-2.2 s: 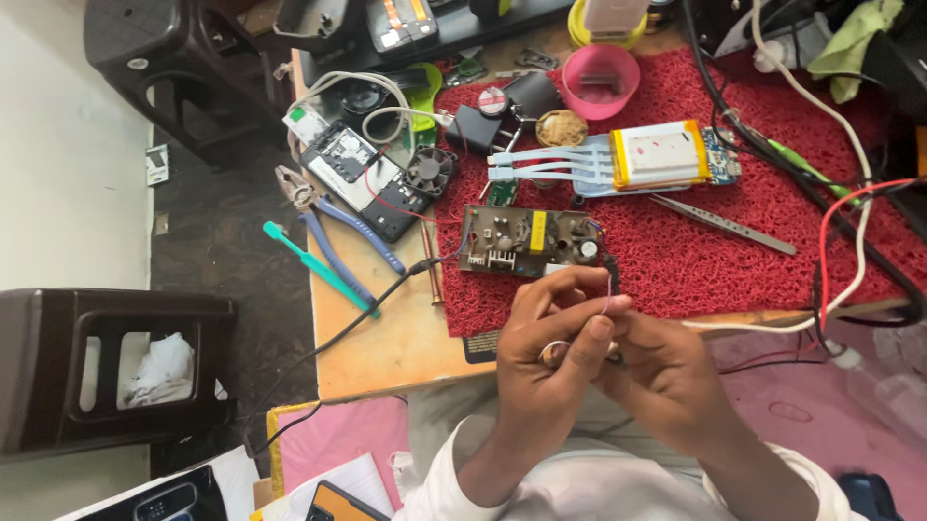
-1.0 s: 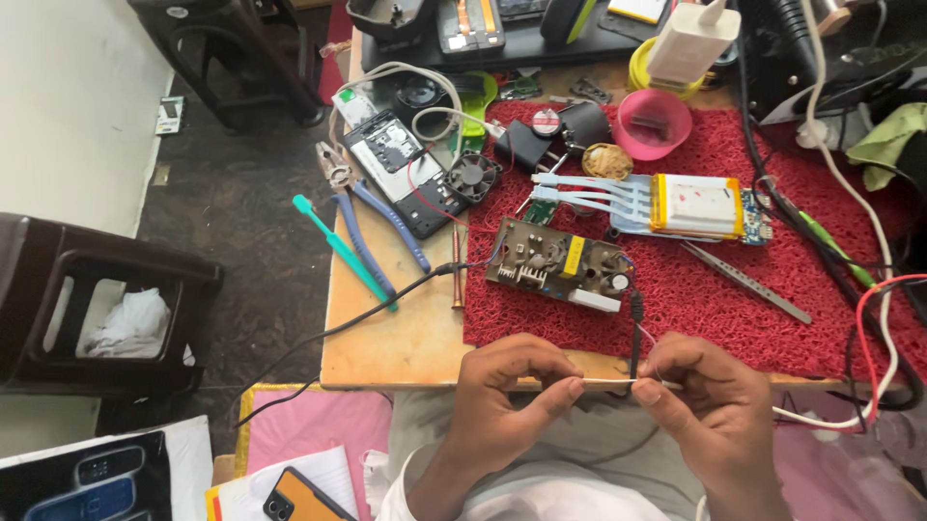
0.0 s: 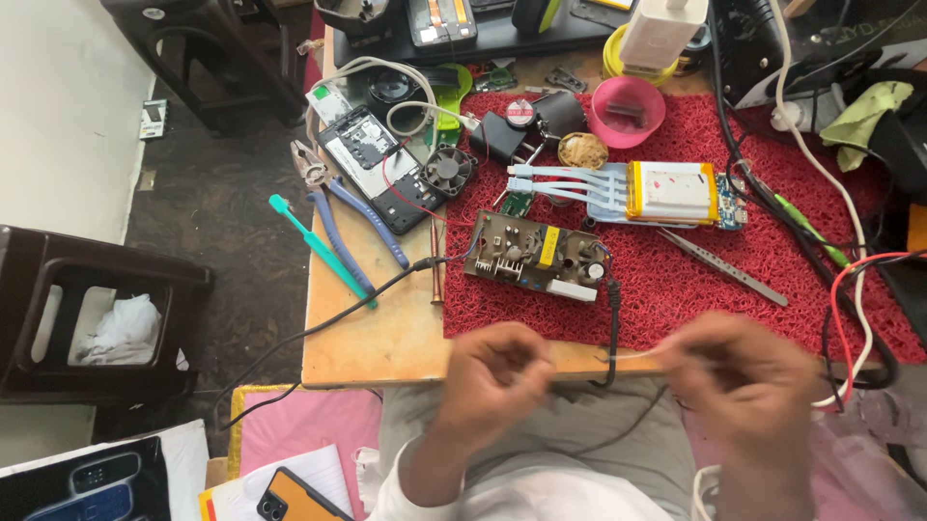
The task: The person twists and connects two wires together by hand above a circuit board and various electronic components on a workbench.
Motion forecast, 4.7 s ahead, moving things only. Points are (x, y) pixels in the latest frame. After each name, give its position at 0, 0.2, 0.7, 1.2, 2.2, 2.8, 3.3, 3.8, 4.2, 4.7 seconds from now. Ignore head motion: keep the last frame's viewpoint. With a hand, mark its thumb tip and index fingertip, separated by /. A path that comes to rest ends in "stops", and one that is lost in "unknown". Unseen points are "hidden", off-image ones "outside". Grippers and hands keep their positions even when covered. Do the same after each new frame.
white charger cable with stripped wire ends: (847, 384) (712, 340) (662, 365) (658, 367) (655, 377) (671, 278) (628, 256) (612, 243) (614, 246) (607, 251)
small black cooling fan with lead: (448, 169) (448, 169) (448, 169) (448, 169) (448, 169) hidden hidden (483, 189) stops
left hand: (547, 370)/(543, 368) (428, 316)/(433, 318) (367, 299)/(378, 306) (380, 287)/(378, 293) (387, 287)/(383, 296) (481, 122)/(447, 130) (485, 147)/(480, 140) (524, 190)/(525, 177) stops
right hand: (667, 352)/(675, 347) (803, 301)/(819, 300) (718, 252)/(714, 241) (694, 263)/(697, 253) (707, 252)/(696, 257) (717, 101)/(700, 90) (614, 107)/(600, 100) (568, 144)/(570, 131) (566, 157)/(563, 145) (560, 158)/(558, 149)

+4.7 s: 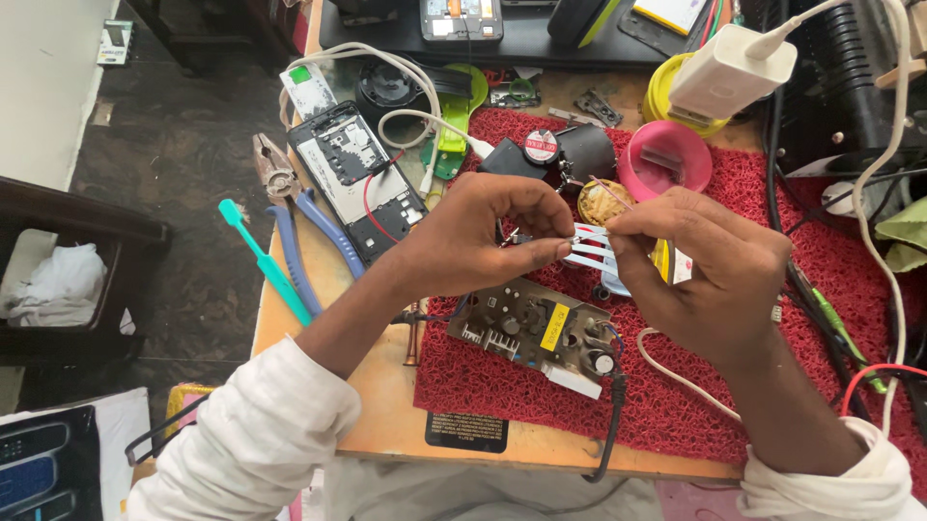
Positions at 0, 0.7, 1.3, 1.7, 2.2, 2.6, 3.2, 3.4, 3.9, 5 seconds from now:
white charger cable with stripped wire ends: (663, 370) (661, 372) (665, 373) (663, 370) (661, 372) (660, 370) (654, 365) (656, 364) (648, 351) (578, 240)
small black cooling fan with lead: (511, 230) hidden hidden hidden hidden hidden (467, 227) (474, 228) (476, 211) hidden
left hand: (565, 252)/(568, 236) (563, 249)/(567, 237) (567, 244)/(571, 235) (569, 235)/(571, 228) (572, 237)/(571, 231) (576, 237)/(570, 231) (546, 294)/(556, 271) (543, 298)/(554, 275) (538, 253)/(531, 236) (537, 236)/(542, 216)
right hand: (618, 228)/(621, 221) (603, 236)/(610, 223) (601, 233)/(607, 220) (601, 232)/(609, 218) (600, 232)/(608, 219) (598, 232)/(604, 222) (632, 235)/(625, 203) (601, 242)/(579, 223) (578, 255)/(565, 231) (579, 241)/(602, 215)

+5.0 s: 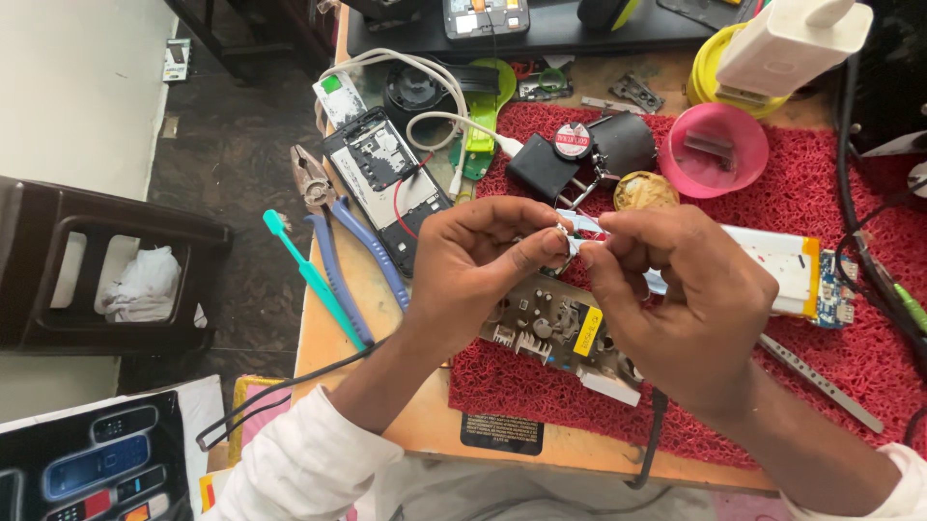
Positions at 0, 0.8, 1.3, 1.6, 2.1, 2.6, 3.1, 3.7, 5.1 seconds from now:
white charger cable with stripped wire ends: (591, 246) (579, 250) (563, 275) (568, 288) (562, 291) (564, 292) (564, 291) hidden (880, 436)
left hand: (550, 241)/(555, 219) (547, 248)/(549, 220) (549, 250)/(552, 226) (556, 261)/(558, 231) (557, 255)/(526, 193) (556, 263)/(523, 204) (556, 262)/(523, 207) (559, 265)/(525, 227) (837, 434)/(839, 410)
right hand: (593, 246)/(615, 219) (574, 265)/(608, 231) (575, 269)/(601, 219) (591, 259)/(600, 245) (576, 266)/(594, 256) (577, 266)/(594, 256) (577, 264)/(596, 257) (588, 271)/(598, 255) outside

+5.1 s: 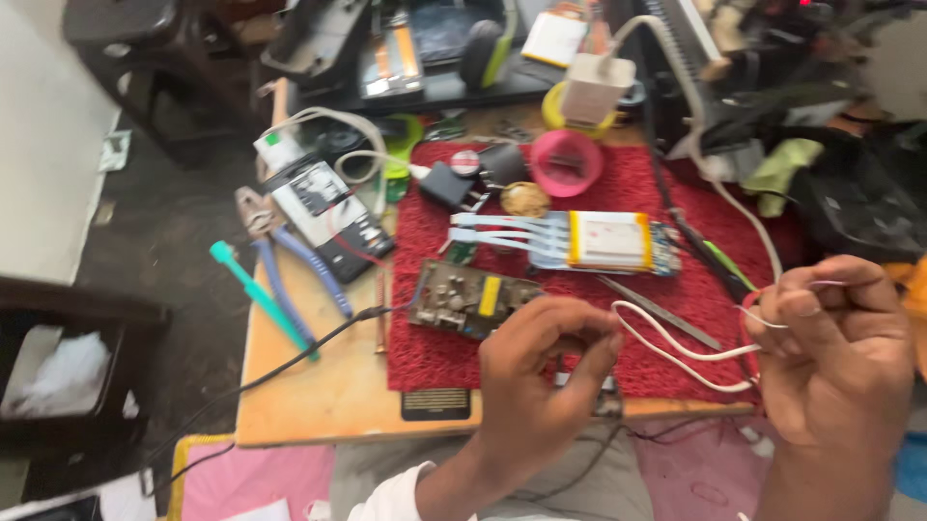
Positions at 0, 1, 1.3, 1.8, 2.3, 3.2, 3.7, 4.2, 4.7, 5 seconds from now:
white charger cable with stripped wire ends: (681, 355) (777, 386) (737, 333) (757, 329) (762, 327) (759, 321) (765, 322) (749, 316) (739, 310) (737, 308)
small black cooling fan with lead: hidden hidden hidden (678, 384) (661, 368) (651, 339) stops
left hand: (616, 341)/(609, 322) (725, 406)/(726, 377) (723, 401)/(719, 378) (732, 373)/(731, 348) (730, 422)/(725, 381) (706, 430)/(687, 388) (748, 394)/(746, 364) (712, 398)/(712, 377) (704, 390)/(706, 380) (705, 391)/(705, 379)
right hand: (800, 299)/(821, 291) (792, 454)/(808, 445) (765, 427)/(777, 412) (772, 428)/(824, 418) (744, 430)/(798, 423) (742, 435)/(786, 420) (780, 427)/(832, 416) (740, 407)/(773, 396) (722, 400)/(755, 389) (723, 399)/(756, 387)

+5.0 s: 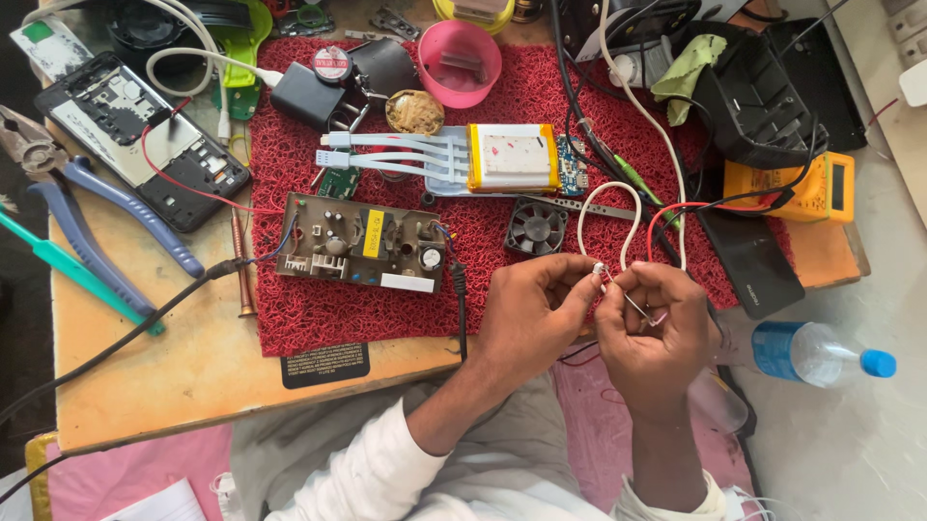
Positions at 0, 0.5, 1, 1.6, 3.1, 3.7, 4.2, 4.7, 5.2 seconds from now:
right hand: (612, 285)/(642, 267) (611, 286)/(643, 267) (608, 291)/(657, 270) (620, 321)/(627, 311) (615, 296)/(622, 298) stops

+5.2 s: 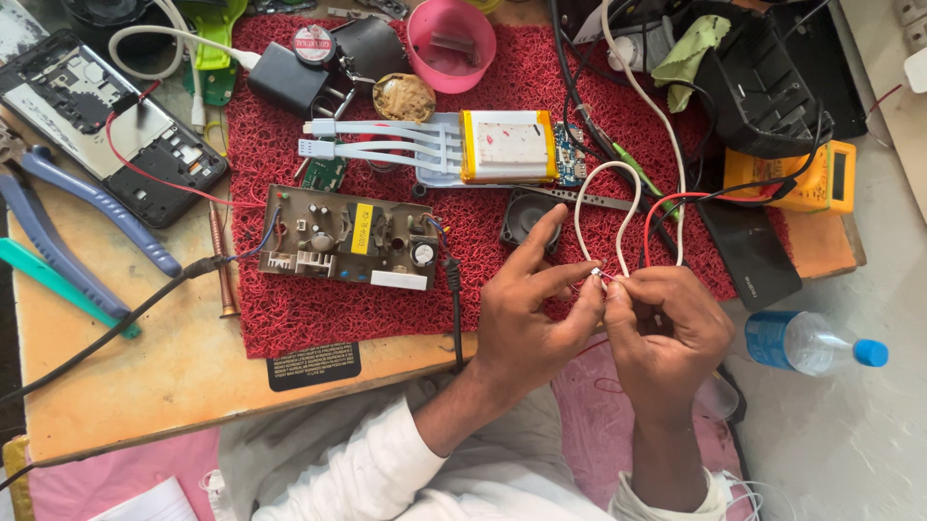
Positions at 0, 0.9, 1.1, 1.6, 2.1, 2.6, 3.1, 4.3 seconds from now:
white charger cable with stripped wire ends: (629, 169) (631, 171) (638, 172) (633, 181) (620, 182) (622, 179) (623, 202) (607, 197)
small black cooling fan with lead: (530, 217) (531, 218) (538, 219) (547, 231) (547, 231) (547, 231) (556, 230) (543, 227)
left hand: (593, 285)/(593, 258) (589, 286)/(592, 261) (584, 287)/(587, 266) (574, 286)/(547, 241) outside/(719, 514) (698, 520)/(714, 474) (628, 297)/(638, 254) (603, 289)/(610, 270)
right hand: (613, 284)/(621, 288) (663, 279)/(666, 277) (682, 277)/(682, 273) (785, 300)/(756, 298) (744, 272)/(716, 280) (725, 277)/(706, 278) (667, 290)/(682, 290) (631, 294)/(652, 277)

